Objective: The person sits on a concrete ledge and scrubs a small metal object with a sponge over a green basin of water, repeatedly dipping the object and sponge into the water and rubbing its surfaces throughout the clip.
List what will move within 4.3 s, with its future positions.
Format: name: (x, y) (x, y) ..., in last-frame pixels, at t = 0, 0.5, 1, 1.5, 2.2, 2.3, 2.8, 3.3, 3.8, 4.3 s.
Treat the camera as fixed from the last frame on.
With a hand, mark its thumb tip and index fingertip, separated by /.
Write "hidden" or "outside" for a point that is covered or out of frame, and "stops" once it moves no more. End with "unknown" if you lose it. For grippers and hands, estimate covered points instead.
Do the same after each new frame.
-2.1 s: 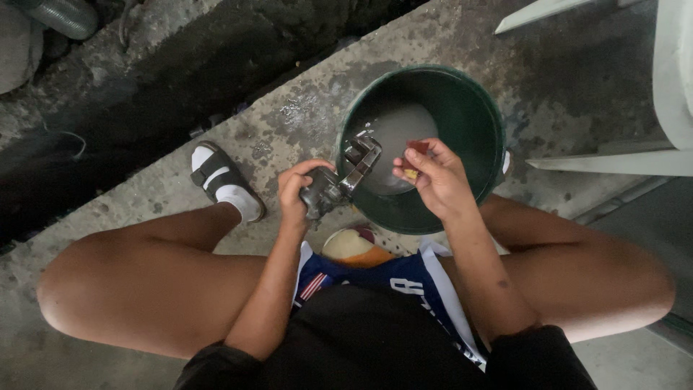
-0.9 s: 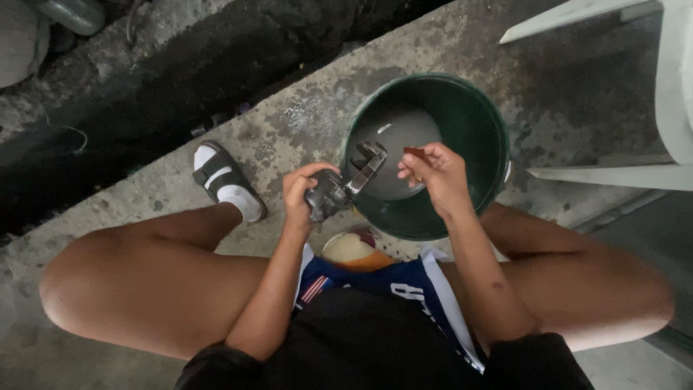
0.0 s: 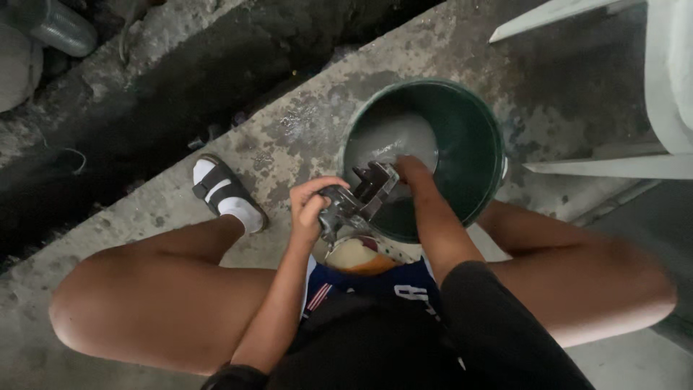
small brown and yellow scrubbing pad: (409, 160) (400, 166) (376, 181) (378, 179) (377, 183) (383, 172) stops
right hand: (393, 172)/(395, 171) (413, 171)/(408, 159) (391, 200)/(373, 177) (382, 186)/(387, 170) (382, 184)/(387, 202) (382, 184)/(387, 204) (385, 185)/(386, 202) (383, 185)/(382, 202) stops

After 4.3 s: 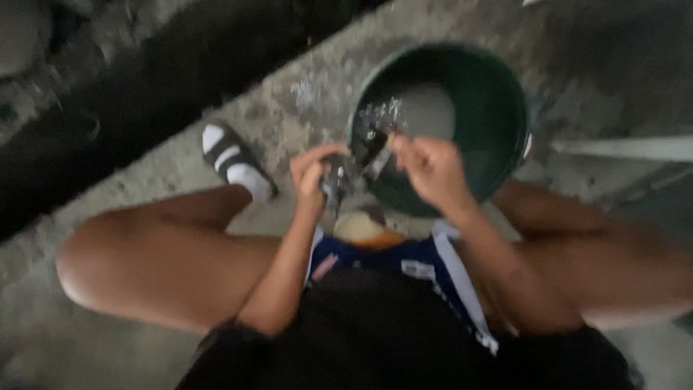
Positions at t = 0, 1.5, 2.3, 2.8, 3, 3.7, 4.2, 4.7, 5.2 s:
small brown and yellow scrubbing pad: (393, 141) (380, 160) (388, 143) (385, 147) (382, 150) (379, 157) (379, 156) (391, 139) (396, 136)

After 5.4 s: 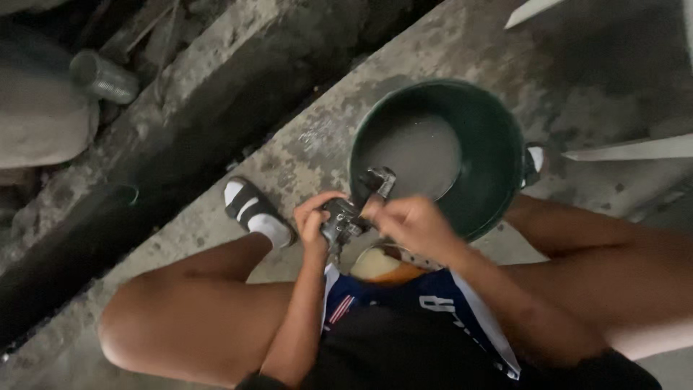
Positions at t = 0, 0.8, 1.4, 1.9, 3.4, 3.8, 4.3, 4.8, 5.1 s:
small brown and yellow scrubbing pad: (371, 206) (368, 208) (386, 183) (387, 186) (388, 186) (388, 182) (386, 187) (381, 185) (388, 175)
right hand: (380, 205)/(385, 222) (376, 200)/(382, 221) (384, 197)/(392, 217) (386, 196)/(394, 215) (388, 190)/(398, 198) (388, 187)/(398, 193) (384, 188)/(400, 194) stops

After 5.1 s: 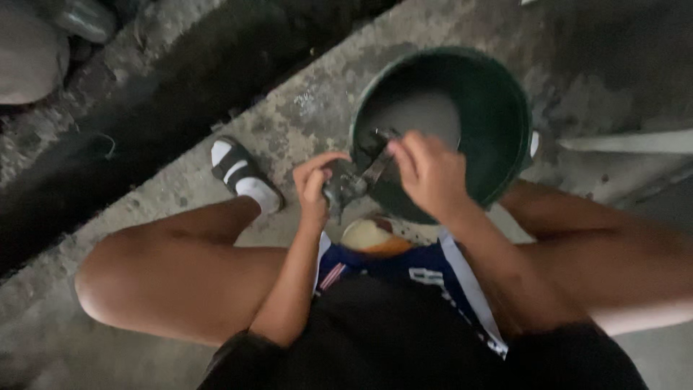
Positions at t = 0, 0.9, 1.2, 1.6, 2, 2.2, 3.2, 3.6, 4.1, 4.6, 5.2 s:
small brown and yellow scrubbing pad: (392, 144) (387, 150) (384, 152) (393, 145) (386, 152) (399, 140) (380, 161) (389, 152) (373, 167) (392, 147) (387, 149)
right hand: (386, 153)/(401, 163) (386, 153)/(398, 163) (388, 153)/(395, 161) (387, 155)/(396, 165) (389, 150)/(396, 160) (390, 152)/(395, 163) (384, 157)/(392, 165) (386, 158)/(398, 168) (381, 163)/(389, 174) stops

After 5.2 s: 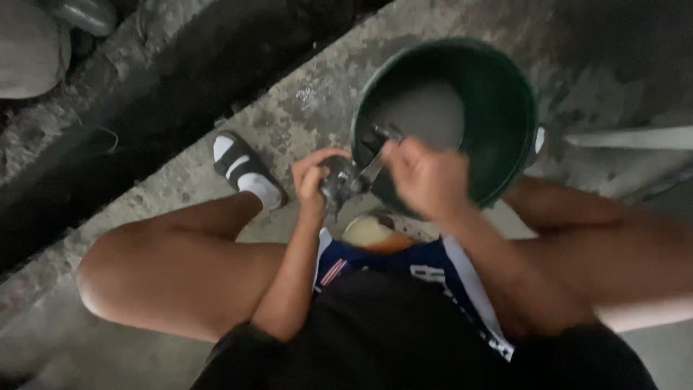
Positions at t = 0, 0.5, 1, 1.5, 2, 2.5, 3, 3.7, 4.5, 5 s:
small brown and yellow scrubbing pad: (389, 145) (396, 140) (372, 173) (393, 135) (391, 135) (371, 166) (387, 135) (368, 168) (394, 136) (399, 133)
right hand: (383, 159)/(393, 174) (383, 162)/(393, 173) (381, 166)/(391, 173) (386, 147)/(399, 163) (383, 153)/(392, 163) (382, 158)/(392, 169) (381, 149)/(393, 169) (382, 159)/(392, 171) (390, 140)/(405, 163) (388, 145)/(403, 163)

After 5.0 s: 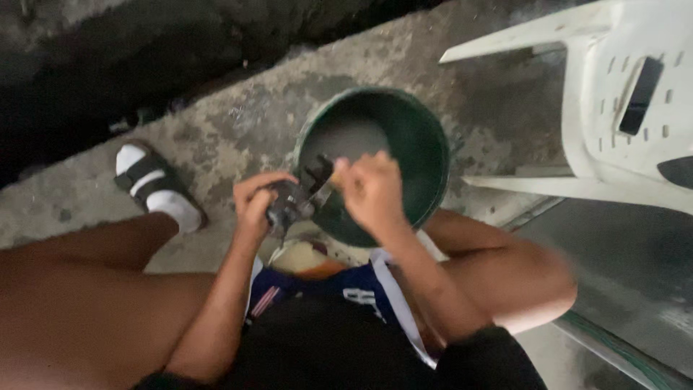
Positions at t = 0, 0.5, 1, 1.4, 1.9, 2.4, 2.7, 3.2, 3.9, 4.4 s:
small brown and yellow scrubbing pad: (339, 168) (318, 196) (329, 176) (317, 195) (328, 178) (361, 149) (376, 140) (364, 148) (332, 170) (363, 147)
right hand: (328, 178)/(341, 195) (327, 185)/(339, 199) (326, 176)/(337, 190) (324, 181)/(338, 198) (325, 176)/(338, 198) (358, 160)/(363, 173) (374, 137)/(378, 143) (322, 174)/(320, 174) (337, 172)/(331, 167) (370, 143)/(360, 139)

